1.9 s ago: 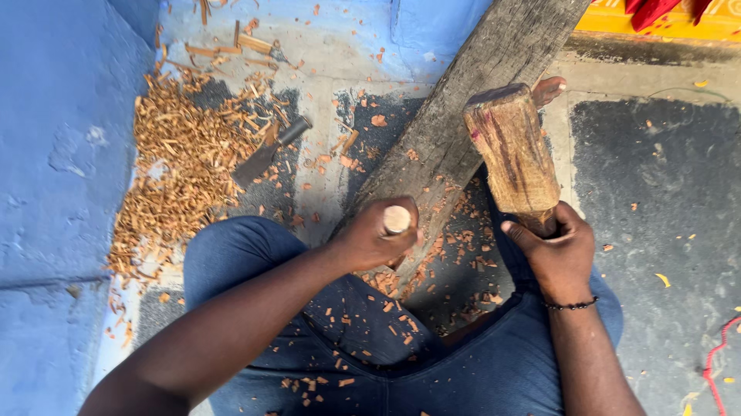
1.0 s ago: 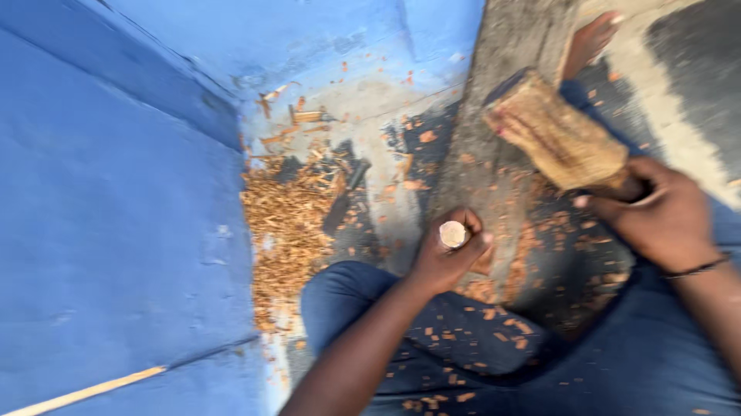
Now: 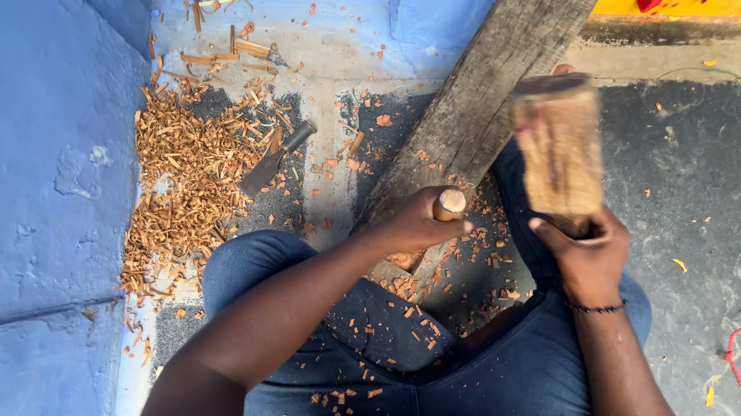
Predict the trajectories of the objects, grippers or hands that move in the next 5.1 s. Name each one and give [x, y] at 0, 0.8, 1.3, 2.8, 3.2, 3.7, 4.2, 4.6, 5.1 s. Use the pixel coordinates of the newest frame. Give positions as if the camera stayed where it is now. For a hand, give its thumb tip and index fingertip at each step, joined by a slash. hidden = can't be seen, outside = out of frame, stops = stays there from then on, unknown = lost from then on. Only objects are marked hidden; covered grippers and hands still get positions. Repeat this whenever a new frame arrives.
wooden mallet: [560, 156] [492, 235] [695, 282] [616, 186] [623, 187] [645, 200] [504, 160] [578, 142] [510, 158]
chisel with light wooden handle: [443, 213] [453, 235] [459, 249] [454, 236] [471, 223] [434, 196] [437, 193] [437, 197] [442, 210]
left hand: [472, 228]/[463, 219] [467, 259]/[464, 242] [480, 277]/[472, 258] [450, 253]/[465, 232] [467, 248]/[463, 212] [458, 202]/[448, 167] [456, 202]/[452, 168] [458, 207]/[449, 172] [462, 221]/[453, 184]
right hand: [537, 224]/[557, 202] [540, 260]/[559, 234] [601, 277]/[628, 283] [556, 245]/[572, 234] [552, 246]/[569, 236] [569, 240]/[596, 220] [494, 205]/[521, 182] [521, 191]/[543, 183] [544, 200]/[557, 171]

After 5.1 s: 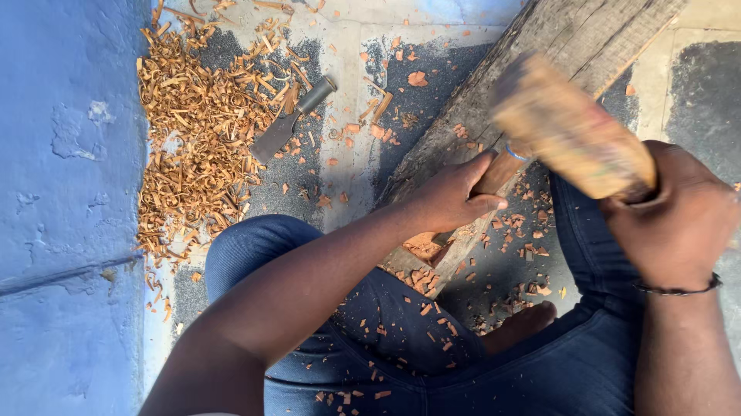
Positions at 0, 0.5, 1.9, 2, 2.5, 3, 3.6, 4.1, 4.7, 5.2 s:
wooden mallet: [577, 136] [569, 131] [638, 121] [546, 146] [649, 108] [618, 102] [556, 119] [584, 107] [539, 147] [571, 114]
chisel with light wooden handle: [482, 191] [476, 182] [465, 194] [463, 193] [463, 189] [463, 188] [462, 193] [467, 191] [462, 193] [472, 185]
left hand: [505, 205]/[498, 161] [495, 198]/[497, 152] [485, 202]/[486, 172] [481, 201]/[478, 163] [487, 205]/[491, 162] [482, 201]/[484, 171] [477, 198]/[478, 177] [490, 203]/[482, 194] [479, 200]/[469, 187] [491, 197]/[479, 184]
right hand: [612, 192]/[638, 159] [576, 182]/[613, 163] [565, 184]/[586, 181] [579, 193]/[602, 174] [588, 184]/[619, 168] [579, 181]/[623, 156] [570, 181]/[602, 155] [572, 184]/[616, 162] [566, 197]/[598, 169] [565, 190]/[608, 167]

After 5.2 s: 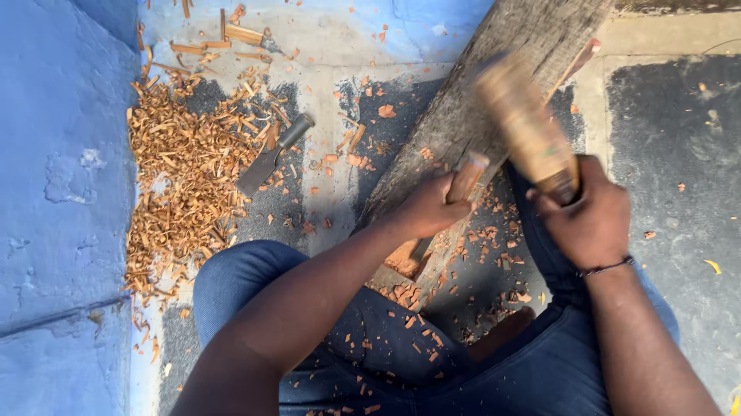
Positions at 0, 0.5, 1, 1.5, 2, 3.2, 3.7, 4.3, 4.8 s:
wooden mallet: [528, 127] [545, 108] [516, 129] [496, 150] [506, 140] [513, 136] [512, 134] [617, 105] [606, 208]
chisel with light wooden handle: [453, 199] [454, 197] [453, 206] [441, 205] [437, 187] [439, 204] [445, 196] [448, 198] [439, 201]
left hand: [471, 208]/[459, 198] [469, 206]/[462, 194] [467, 213]/[465, 194] [460, 210]/[459, 189] [455, 195]/[455, 171] [454, 214]/[449, 192] [466, 206]/[451, 185] [480, 209]/[473, 192] [461, 214]/[460, 198]
right hand: [532, 194]/[567, 171] [534, 184]/[573, 167] [534, 191]/[561, 162] [537, 203]/[557, 164] [518, 203]/[553, 175] [524, 207]/[557, 175] [519, 208]/[544, 179] [566, 182]/[574, 172] [559, 176]/[561, 151]

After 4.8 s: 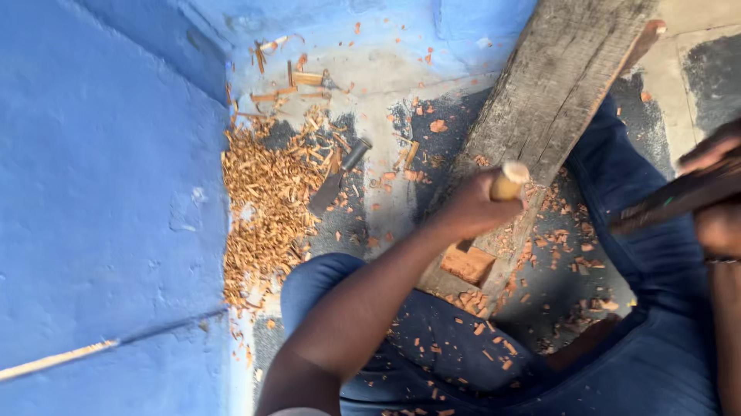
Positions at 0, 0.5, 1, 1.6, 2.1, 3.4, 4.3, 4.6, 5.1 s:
wooden mallet: [700, 191] [544, 136] [576, 135] [571, 144] [697, 65] [713, 57] outside [543, 154] [627, 103]
chisel with light wooden handle: [494, 196] [491, 197] [495, 188] [499, 194] [502, 191] [500, 189] [492, 190] [492, 200] [475, 180]
left hand: [521, 209]/[518, 192] [517, 203]/[516, 188] [521, 194]/[516, 181] [524, 200]/[519, 189] [540, 189]/[531, 181] [538, 188]/[534, 175] [523, 195]/[518, 182] [517, 204]/[513, 199] [497, 188]/[494, 178]
right hand: [635, 158]/[636, 129] [570, 179]/[605, 141] [594, 164]/[612, 137] [583, 182]/[605, 149] [606, 149]/[668, 102] [615, 139]/[656, 120] [629, 148]/[669, 136] [589, 191]/[602, 145] [576, 175]/[612, 149]

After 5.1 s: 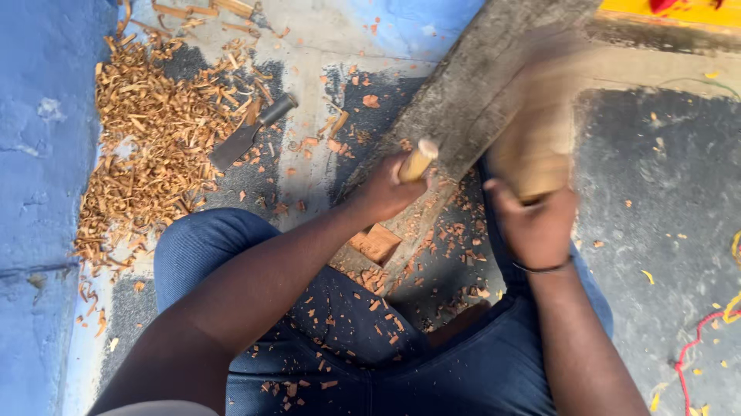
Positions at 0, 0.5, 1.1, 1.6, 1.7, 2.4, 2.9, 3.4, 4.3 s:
wooden mallet: [538, 127] [570, 117] [524, 140] [483, 156] [497, 151] [485, 151] [481, 160] [476, 146] [535, 130]
chisel with light wooden handle: [405, 176] [420, 184] [424, 186] [432, 204] [447, 210] [430, 195] [425, 206] [431, 198] [425, 211]
left hand: [423, 187]/[422, 177] [451, 193]/[448, 181] [447, 198]/[441, 194] [449, 215]/[449, 202] [454, 225]/[456, 201] [441, 213]/[437, 193] [444, 218]/[447, 208] [447, 210]/[440, 191] [454, 220]/[453, 207]
right hand: [491, 181]/[521, 164] [513, 177]/[559, 154] [502, 196]/[542, 169] [513, 195]/[529, 165] [502, 199]/[529, 168] [489, 200]/[521, 167] [508, 200]/[528, 163] [520, 186]/[533, 152] [510, 191]/[550, 156]

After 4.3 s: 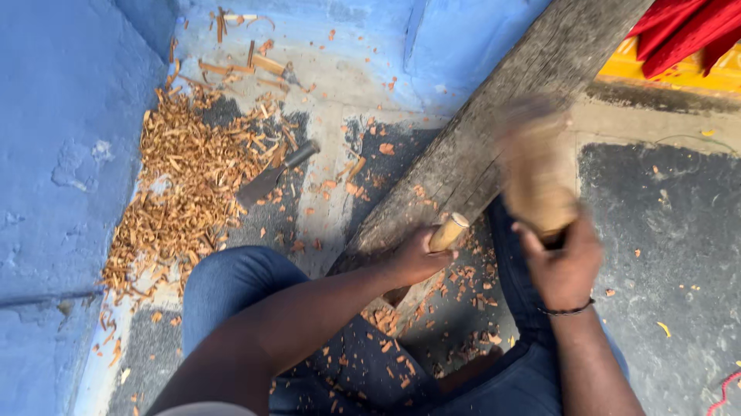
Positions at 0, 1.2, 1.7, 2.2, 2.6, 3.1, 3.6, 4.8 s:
wooden mallet: [537, 173] [475, 201] [538, 170] [538, 162] [470, 191] [516, 180] [546, 180] [550, 164]
chisel with light wooden handle: [437, 244] [420, 210] [418, 210] [434, 213] [428, 221] [439, 231] [437, 244] [428, 224]
left hand: [464, 253]/[463, 242] [445, 214]/[445, 207] [445, 216]/[437, 211] [444, 230]/[440, 216] [440, 230]/[446, 213] [446, 244]/[448, 228] [448, 255]/[449, 248] [447, 229]/[443, 226]
right hand: [517, 228]/[551, 196] [503, 227]/[514, 194] [501, 213]/[533, 195] [504, 211]/[541, 188] [495, 228]/[517, 187] [504, 234]/[538, 204] [536, 234]/[571, 210] [510, 232]/[556, 198]

